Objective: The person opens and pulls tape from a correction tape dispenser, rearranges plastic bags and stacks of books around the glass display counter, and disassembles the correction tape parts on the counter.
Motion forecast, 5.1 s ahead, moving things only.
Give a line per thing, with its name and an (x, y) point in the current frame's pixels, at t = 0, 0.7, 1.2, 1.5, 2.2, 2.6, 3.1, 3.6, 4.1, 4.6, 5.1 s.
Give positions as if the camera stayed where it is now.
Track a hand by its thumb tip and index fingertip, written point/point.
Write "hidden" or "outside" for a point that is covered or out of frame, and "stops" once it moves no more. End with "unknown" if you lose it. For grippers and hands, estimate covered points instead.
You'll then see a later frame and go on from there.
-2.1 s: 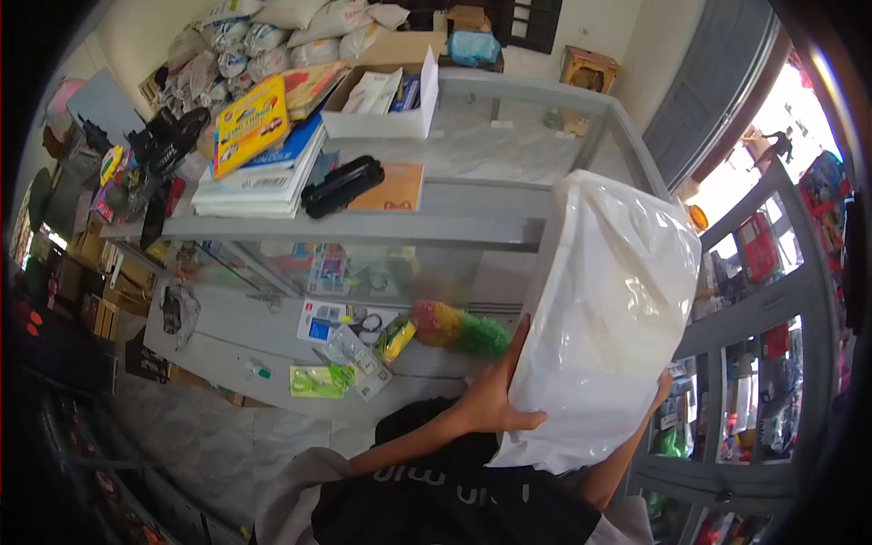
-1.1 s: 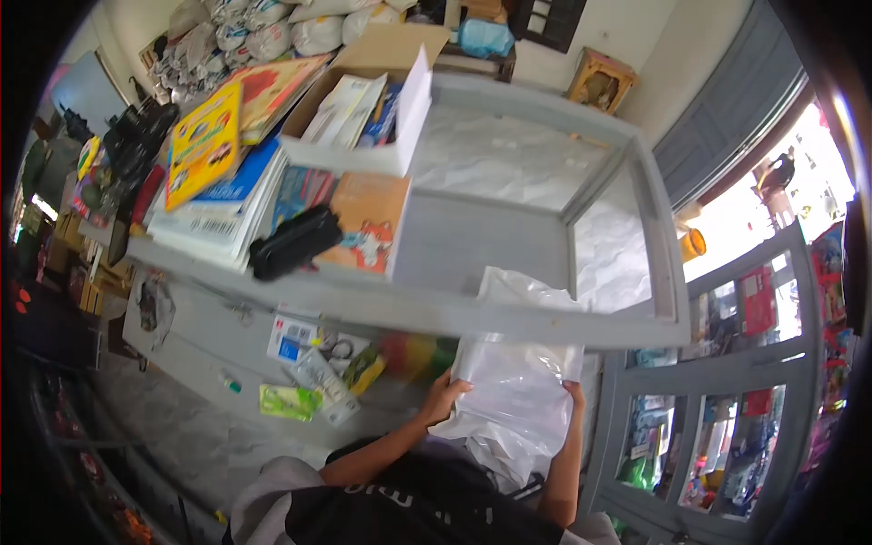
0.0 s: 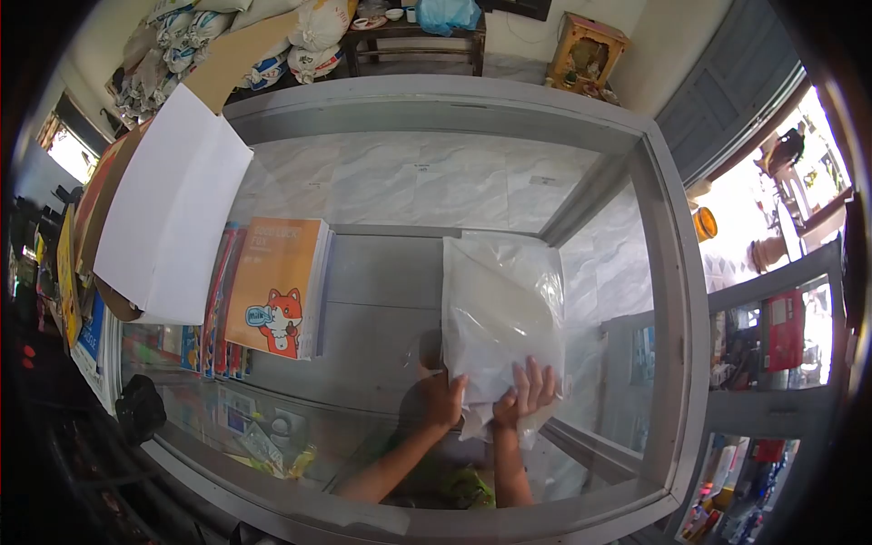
white plastic-wrapped package: (501, 324) (482, 373) stops
grey pack of silver scissors: (274, 460) (274, 460) (274, 460) (274, 460) (274, 460) (269, 456) (287, 455) (283, 466) (290, 487) (289, 495) (281, 485)
green-handled scissors: (264, 470) (264, 470) (264, 470) (264, 470) (264, 470) (264, 470) (264, 470) (264, 470) (264, 470) (193, 489) (117, 498)
left hand: (463, 377)/(448, 364) (400, 506)/(403, 488) (293, 536)/(287, 524) outside/(330, 538) outside outside (189, 492)/(193, 491) (232, 455)/(226, 445) (227, 449)/(221, 441) (240, 459)/(239, 444) unknown
right hand: (516, 386)/(517, 367) (526, 451)/(536, 438) (524, 362)/(521, 366) (510, 367)/(522, 356) outside (249, 482)/(243, 464) (256, 468)/(264, 464) (248, 478)/(250, 473) (253, 494)/(258, 486) (252, 501)/(258, 496) (244, 491)/(252, 486)

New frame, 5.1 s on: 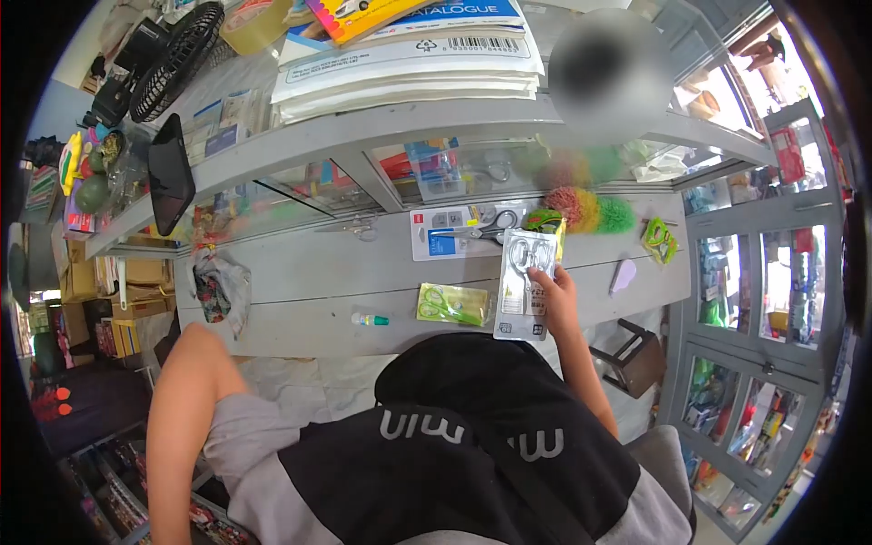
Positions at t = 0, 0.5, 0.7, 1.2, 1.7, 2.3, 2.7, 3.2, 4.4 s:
grey pack of silver scissors: (526, 283) (459, 268) (467, 249) (457, 240) (463, 254) (557, 262) (552, 276) (496, 279) (493, 285)
white and blue pack of black scissors: (466, 232) (466, 232) (466, 232) (466, 232) (451, 243) (559, 251) (559, 263) (492, 271) (489, 275)
yellow-green pack of scissors: (452, 304) (452, 304) (452, 304) (455, 305) (372, 293) (503, 265) (543, 299) (503, 297) (516, 297)
green-handled scissors: (354, 413) outside (419, 266) (426, 290) (336, 291) (470, 268) (512, 307) (418, 275) (414, 283)
stack of colourful books: (381, 11) (381, 11) (381, 11) (381, 11) (381, 11) (381, 11) (381, 11) (381, 11) outside
left hand: (172, 459)/(185, 456) (164, 350)/(204, 376) (411, 267)/(411, 276) (438, 309)/(426, 311) (363, 311)/(356, 307) (508, 313)/(494, 297) (527, 332)/(511, 316) (410, 280)/(404, 275) outside
right hand: (533, 271)/(533, 267) (477, 266)/(474, 261) (470, 252)/(468, 248) (469, 226)/(452, 225) (476, 247)/(464, 240) (560, 272)/(552, 260) (542, 301)/(555, 282) (510, 280)/(525, 263) outside

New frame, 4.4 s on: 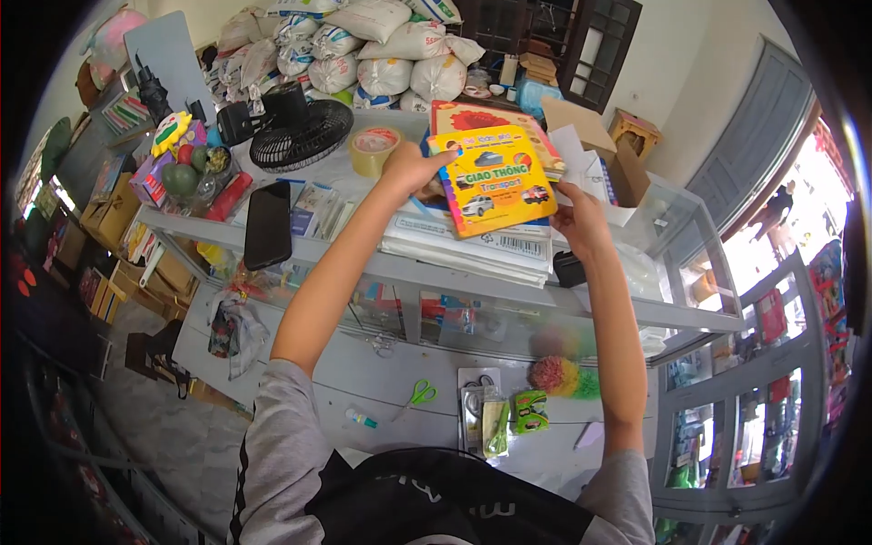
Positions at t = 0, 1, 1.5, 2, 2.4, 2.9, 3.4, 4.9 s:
stack of colourful books: (493, 180) (485, 188) (507, 266) (502, 276) (516, 273) (492, 313) (460, 352) (689, 275)
stack of white tiger-print board packs: (467, 243) (467, 243) (467, 243) (467, 243) (467, 243) (467, 243) (467, 243) (479, 191)
left hand: (451, 149)/(427, 167) (414, 175)/(390, 196) (416, 268)/(394, 292) (434, 270)/(450, 280) (437, 294)/(449, 295) (406, 425)/(415, 408) (416, 446)/(406, 407) (393, 202)/(384, 225)
right hand: (564, 181)/(554, 187) (530, 227)/(535, 234) (568, 312)/(565, 312) (547, 308)/(583, 279) (584, 274)/(611, 256) (552, 332)/(582, 302) (531, 401)/(527, 364) (532, 254)/(554, 230)

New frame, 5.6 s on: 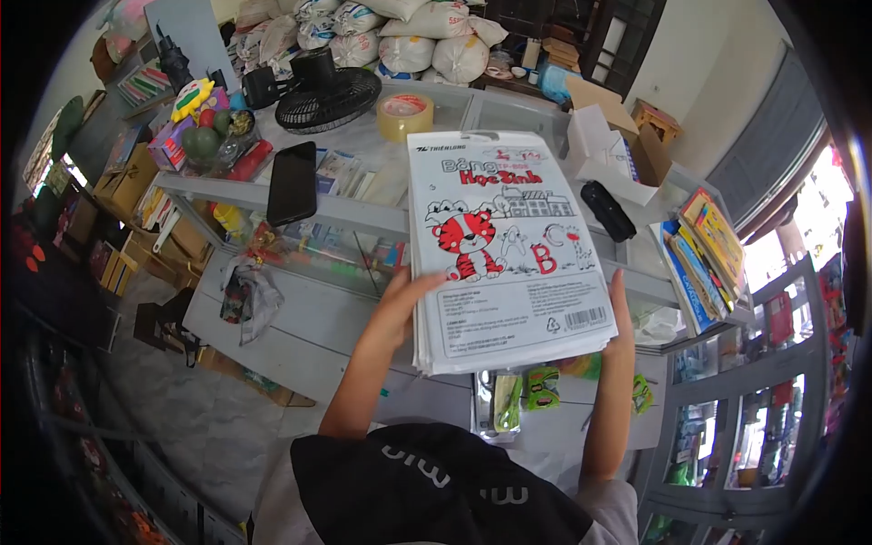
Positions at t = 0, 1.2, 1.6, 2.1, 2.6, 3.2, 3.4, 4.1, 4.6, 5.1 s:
stack of white tiger-print board packs: (507, 249) (578, 389) (607, 425) (616, 503) (635, 449) (693, 341) (672, 319) (604, 256) (657, 280) (657, 280)
left hand: (441, 278)/(445, 265) (517, 399)/(513, 377) (559, 453)/(557, 415) (570, 512)/(584, 486) (589, 467)/(590, 441) (629, 377)/(619, 363) (605, 389)/(600, 371) (542, 383)/(533, 379) (638, 350)/(636, 346) (697, 313)/(694, 320)
right hand: (605, 277)/(577, 281) (579, 408)/(583, 395) (595, 474)/(596, 464) outside/(597, 544) (591, 512)/(597, 502) (687, 348)/(690, 333) (674, 312)/(672, 307) (635, 315)/(631, 314) (672, 338)/(665, 335) (736, 314)/(712, 311)

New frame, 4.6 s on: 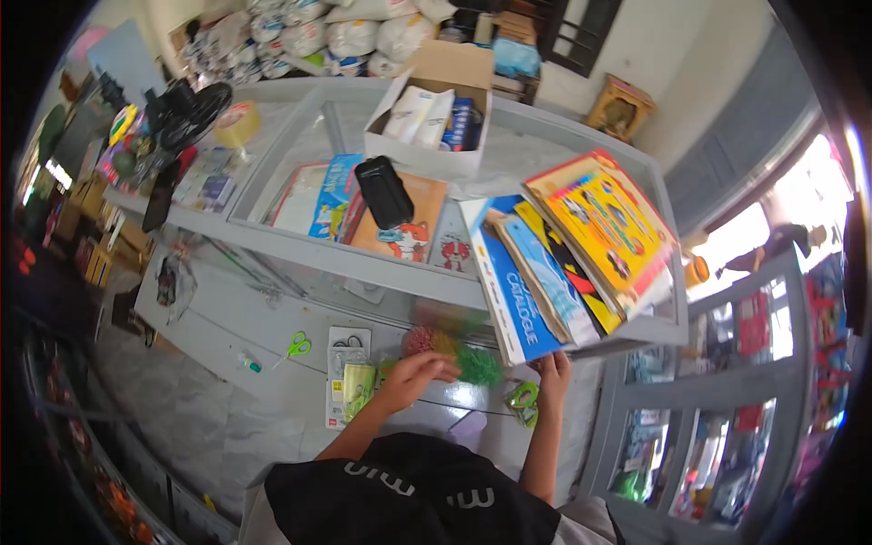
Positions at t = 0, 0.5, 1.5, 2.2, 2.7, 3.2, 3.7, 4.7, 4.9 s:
stack of colourful books: (593, 238) (586, 241) (558, 326) (504, 418) (451, 413) (446, 412) (461, 394) (541, 313) (521, 271)
left hand: (440, 364)/(450, 357) (508, 332)/(516, 339) (415, 303)/(463, 327) (446, 420)/(464, 371) (412, 419)/(415, 363) (409, 419)/(413, 377) (418, 413)/(407, 355) (533, 357)/(525, 329) (524, 382)/(523, 364)
right hand: (548, 348)/(541, 343) (613, 339)/(574, 326) (620, 369)/(606, 353) (493, 465)/(541, 448) (449, 449)/(484, 437) (431, 457)/(470, 436) (442, 442)/(458, 430) (553, 345)/(566, 328) (542, 290)/(546, 275)

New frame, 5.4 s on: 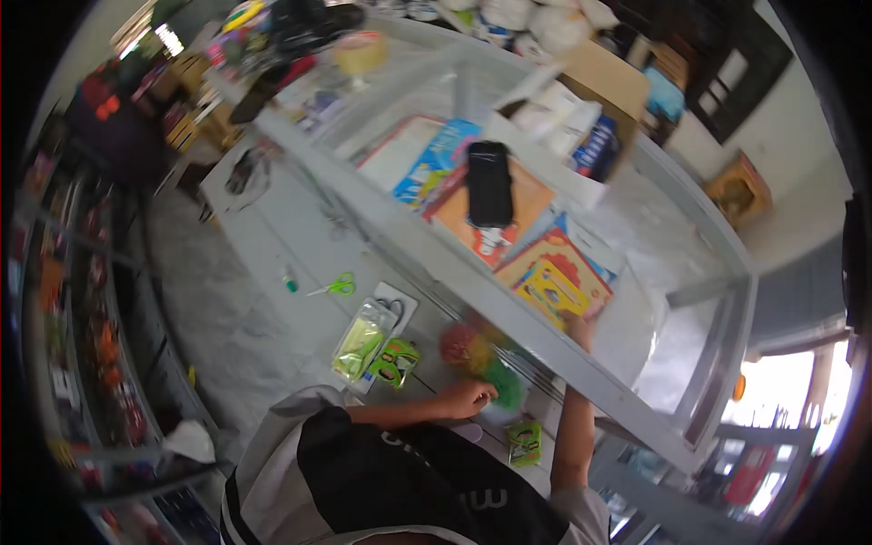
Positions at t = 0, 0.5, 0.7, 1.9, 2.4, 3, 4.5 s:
grey pack of silver scissors: (369, 330) (369, 330) (371, 332) (397, 340) (430, 378) (447, 383) (513, 320)
white and blue pack of black scissors: (379, 323) (379, 323) (379, 327) (394, 345) (428, 384) (447, 387) (521, 328)
yellow-green pack of scissors: (358, 346) (358, 346) (358, 346) (374, 367) (406, 406) (420, 405) (519, 330)
green correction tape pack: (395, 361) (395, 361) (395, 361) (393, 355) (421, 389) (439, 401) (530, 333)
green correction tape pack: (525, 441) (525, 441) (525, 441) (525, 441) (525, 441) (470, 423) (584, 285)
left hand: (488, 399)/(492, 397) (380, 356)/(376, 345) (362, 350)/(344, 330) (371, 355)/(376, 340) (407, 403)/(419, 374) (424, 418)/(428, 384) (361, 375)/(367, 371)
right hand: (564, 309)/(568, 304) (536, 369)/(542, 364) (416, 397)/(419, 391) (381, 378)/(418, 361) (522, 454)/(549, 451) (445, 439)/(473, 421) (565, 326)/(595, 309)

